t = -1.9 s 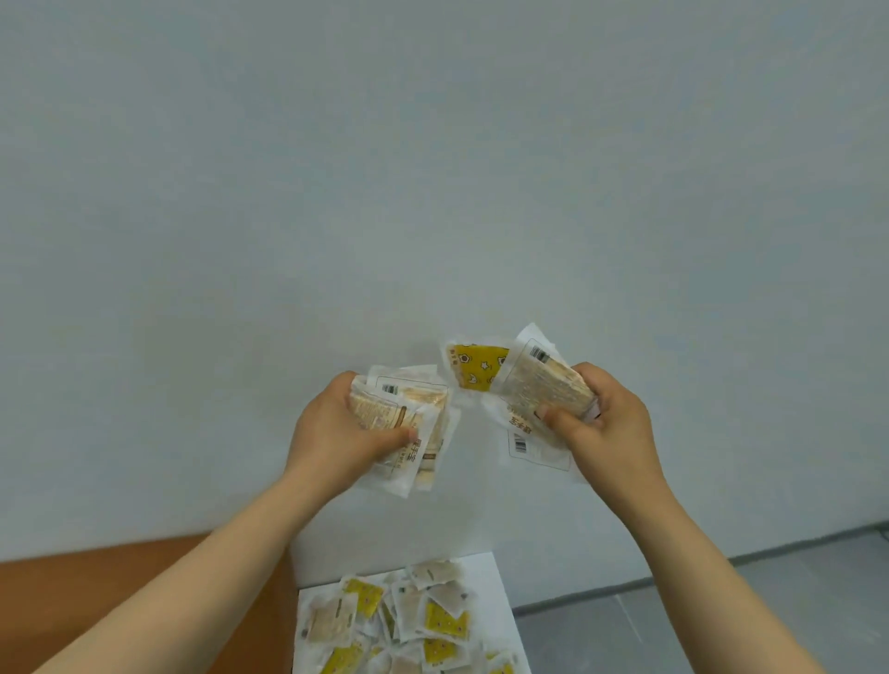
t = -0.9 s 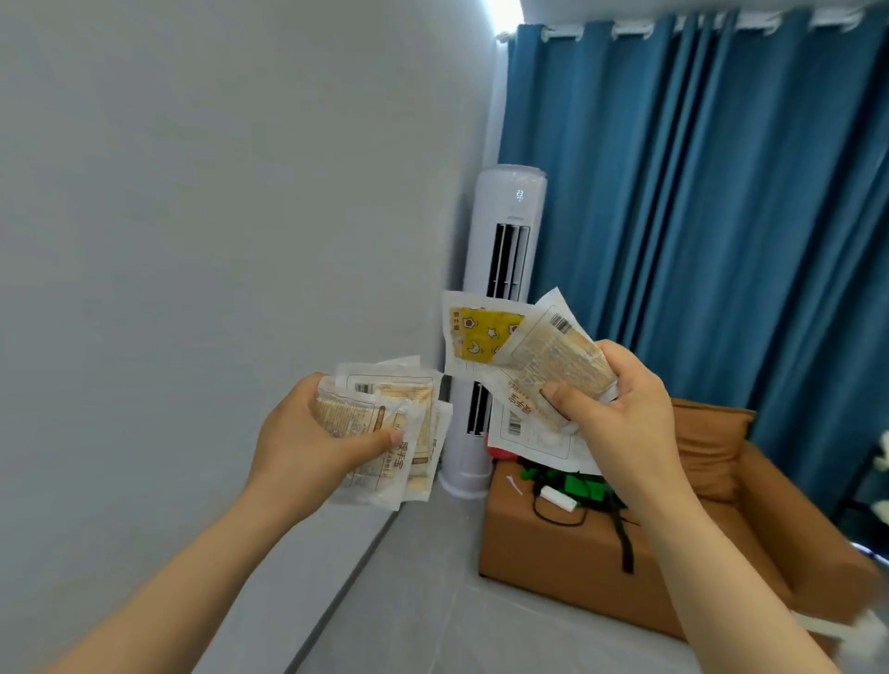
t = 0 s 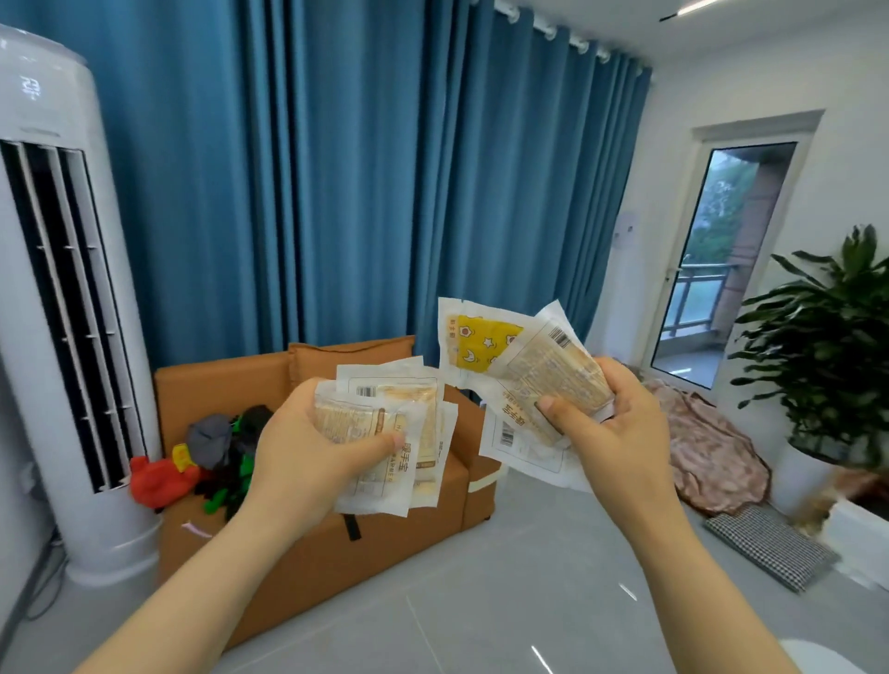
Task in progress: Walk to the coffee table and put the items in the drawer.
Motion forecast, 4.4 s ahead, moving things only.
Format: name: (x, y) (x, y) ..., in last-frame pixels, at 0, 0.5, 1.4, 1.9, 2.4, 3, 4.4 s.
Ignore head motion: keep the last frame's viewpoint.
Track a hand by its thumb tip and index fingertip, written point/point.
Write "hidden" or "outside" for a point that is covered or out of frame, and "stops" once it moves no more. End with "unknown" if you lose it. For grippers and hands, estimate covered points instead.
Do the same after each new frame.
bunch of beige snack packets: (389, 434) (512, 412) (601, 431) (674, 430) (722, 417) (825, 434) outside
bunch of beige and yellow snack packets: (531, 382) (621, 393) (674, 458) (734, 460) (771, 449) (874, 463) outside
left hand: (403, 443)/(365, 399) (526, 412)/(504, 386) (605, 430)/(597, 413) (679, 428)/(672, 416) (724, 416)/(723, 407) (826, 432)/(829, 425) outside
right hand: (540, 395)/(551, 372) (628, 401)/(631, 388) (676, 460)/(676, 452) (740, 466)/(738, 454) (769, 447)/(772, 441) (874, 468)/(875, 452) outside

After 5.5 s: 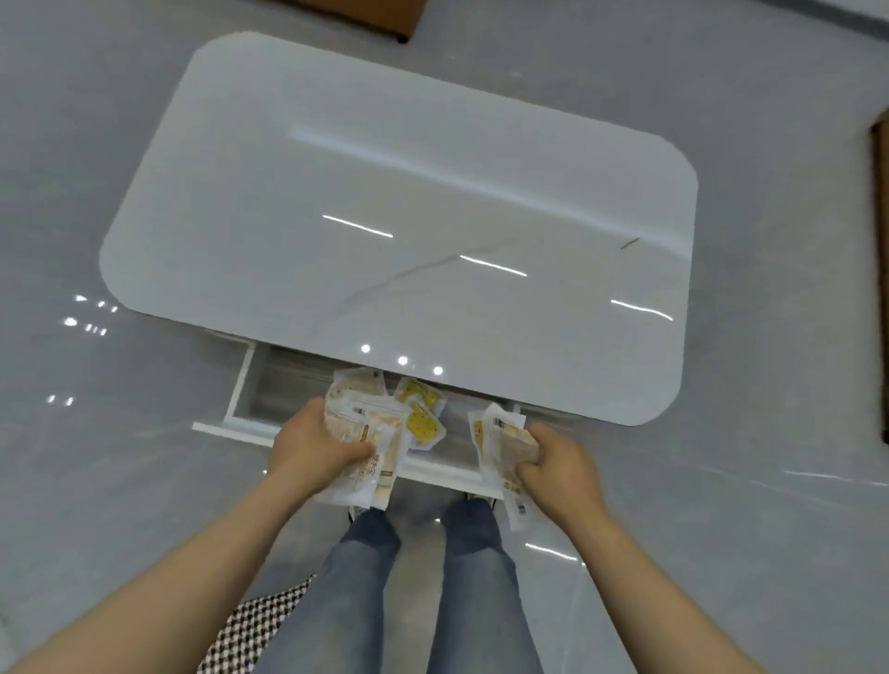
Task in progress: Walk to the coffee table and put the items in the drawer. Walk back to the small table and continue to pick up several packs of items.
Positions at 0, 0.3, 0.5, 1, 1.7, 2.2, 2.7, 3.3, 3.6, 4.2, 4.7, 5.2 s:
bunch of beige snack packets: (368, 445) (375, 434) (380, 428) (385, 419) (392, 419) (394, 426) (394, 426) hidden hidden hidden hidden hidden
bunch of beige and yellow snack packets: (503, 453) (485, 447) (472, 437) (446, 422) (463, 432) (472, 442) (472, 442) hidden hidden hidden hidden hidden
left hand: (377, 445)/(347, 417) (384, 434)/(364, 412) (388, 429)/(367, 409) (394, 419)/(375, 403) (383, 425)/(369, 404) (383, 437)/(380, 411) (509, 465)/(530, 383) unknown
right hand: (530, 465)/(518, 453) (503, 453)/(493, 440) (487, 442)/(478, 426) (460, 423)/(451, 414) (487, 440)/(491, 416) (495, 466)/(497, 438) (649, 496)/(676, 438) unknown

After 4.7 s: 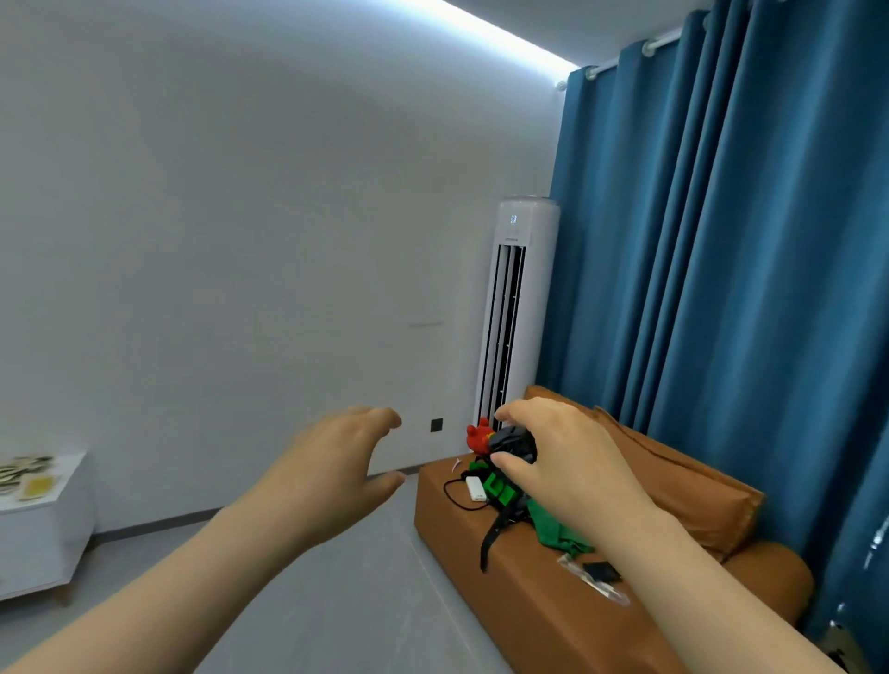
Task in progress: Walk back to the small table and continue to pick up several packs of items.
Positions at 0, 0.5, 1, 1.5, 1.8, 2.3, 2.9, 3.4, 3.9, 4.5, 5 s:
left hand: (413, 455)/(411, 402) (366, 396)/(360, 364) (257, 345)/(252, 321) (217, 330)/(209, 314) (176, 334)/(165, 322) (56, 333)/(42, 321) outside outside outside outside outside
right hand: (489, 446)/(487, 407) (415, 386)/(411, 361) (298, 335)/(295, 318) (247, 320)/(242, 308) (210, 323)/(202, 314) (102, 328)/(94, 319) (55, 338)/(49, 331) (43, 355)/(39, 352) (15, 391)/(19, 391) (27, 450)/(35, 449) (28, 486)/(47, 471)

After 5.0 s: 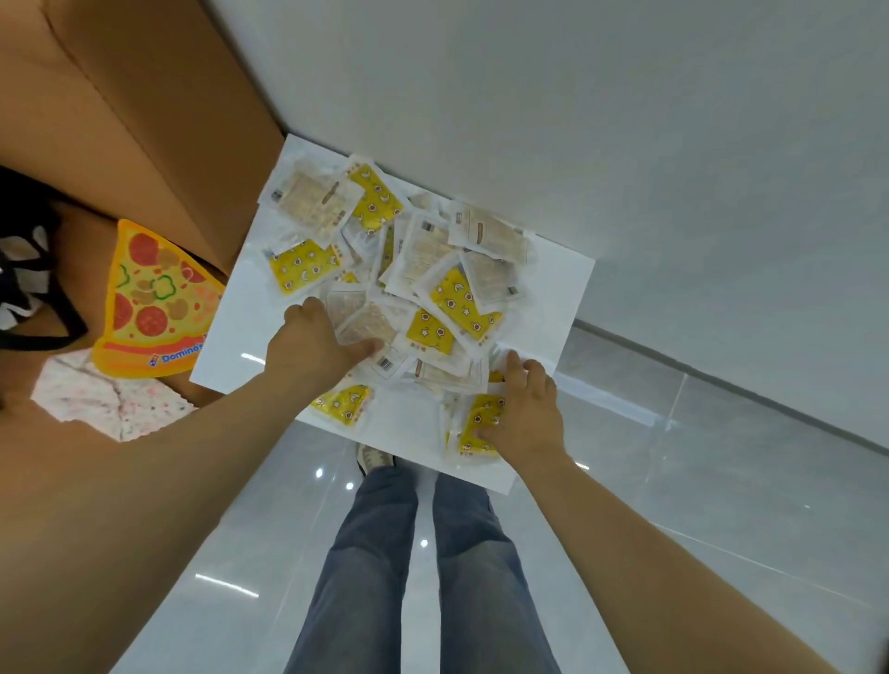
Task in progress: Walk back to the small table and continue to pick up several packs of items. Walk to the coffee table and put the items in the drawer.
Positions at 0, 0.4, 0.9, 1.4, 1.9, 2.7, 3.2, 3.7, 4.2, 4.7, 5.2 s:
bunch of beige snack packets: (369, 333) (371, 332) (361, 333) (325, 349) (289, 343) hidden hidden hidden hidden hidden hidden
bunch of yellow snack packets: (481, 422) (485, 421) (502, 417) (555, 435) (718, 536) hidden hidden hidden hidden hidden hidden
left hand: (380, 337)/(319, 316) (388, 335)/(328, 302) (373, 337)/(345, 334) (321, 354)/(297, 339) (259, 368)/(213, 322) unknown
right hand: (473, 425)/(511, 354) (470, 421)/(512, 378) (494, 421)/(515, 401) (546, 442)/(576, 422) (686, 529)/(766, 532) unknown

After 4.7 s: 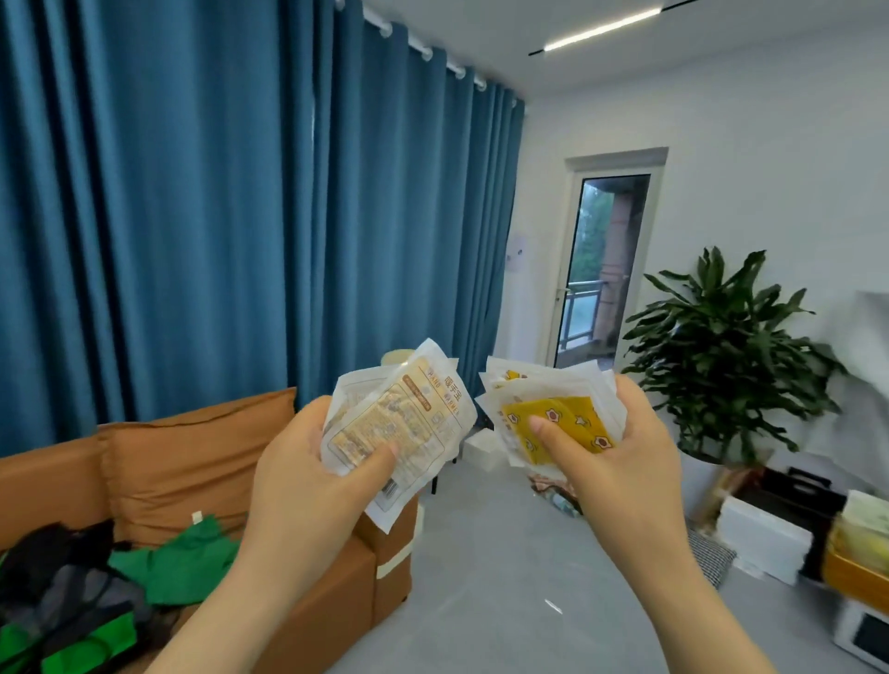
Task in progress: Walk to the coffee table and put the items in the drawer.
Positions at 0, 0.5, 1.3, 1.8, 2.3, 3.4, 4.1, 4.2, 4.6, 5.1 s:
bunch of beige snack packets: (403, 424) (459, 442) (572, 490) (629, 470) (691, 463) (876, 503) outside outside outside outside
bunch of yellow snack packets: (553, 418) (546, 459) (640, 559) (687, 533) (737, 520) outside outside outside outside outside
left hand: (394, 448)/(385, 413) (450, 451)/(451, 429) (563, 495)/(560, 487) (619, 472)/(620, 465) (682, 462)/(685, 457) (867, 500)/(879, 498) outside outside outside outside
right hand: (532, 422)/(562, 388) (531, 456)/(546, 440) (630, 540)/(643, 538) (676, 512)/(692, 512) (727, 497)/(744, 497) outside outside outside outside outside

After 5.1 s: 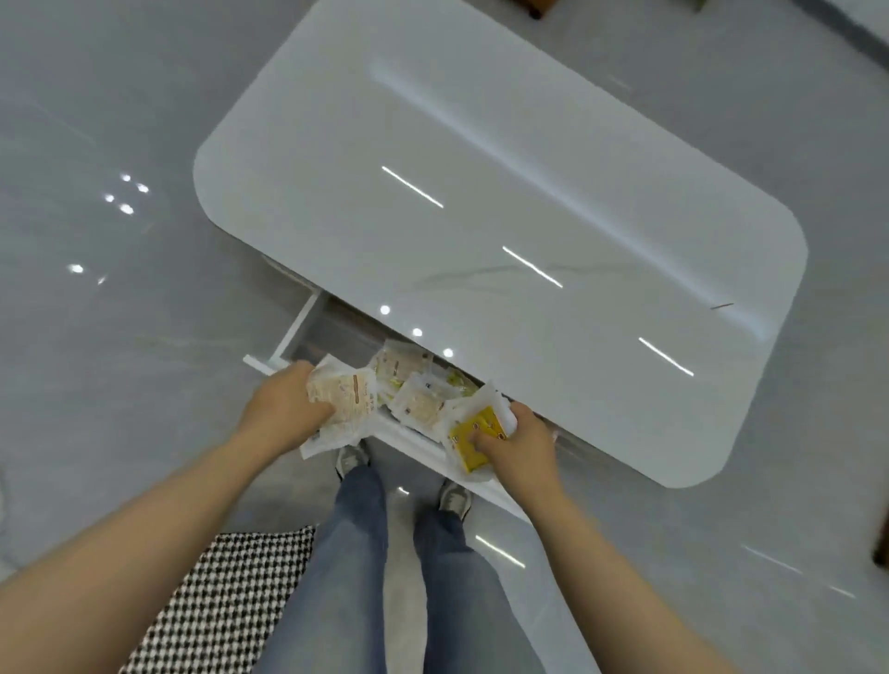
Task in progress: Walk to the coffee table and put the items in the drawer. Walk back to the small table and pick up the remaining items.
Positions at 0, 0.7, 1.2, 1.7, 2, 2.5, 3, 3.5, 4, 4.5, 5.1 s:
bunch of beige snack packets: (342, 402) (349, 361) (353, 358) (345, 344) (345, 344) hidden hidden hidden hidden hidden hidden
bunch of yellow snack packets: (476, 432) (413, 398) (397, 373) (397, 373) hidden hidden hidden hidden hidden hidden hidden
left hand: (326, 405)/(316, 389) (343, 352)/(340, 346) (350, 354)/(342, 341) (408, 387)/(415, 364) (499, 468)/(506, 446) outside outside outside outside outside outside
right hand: (475, 434)/(489, 427) (415, 388)/(422, 393) (406, 385)/(425, 381) (470, 456)/(487, 447) (559, 557)/(582, 541) outside outside outside outside outside outside

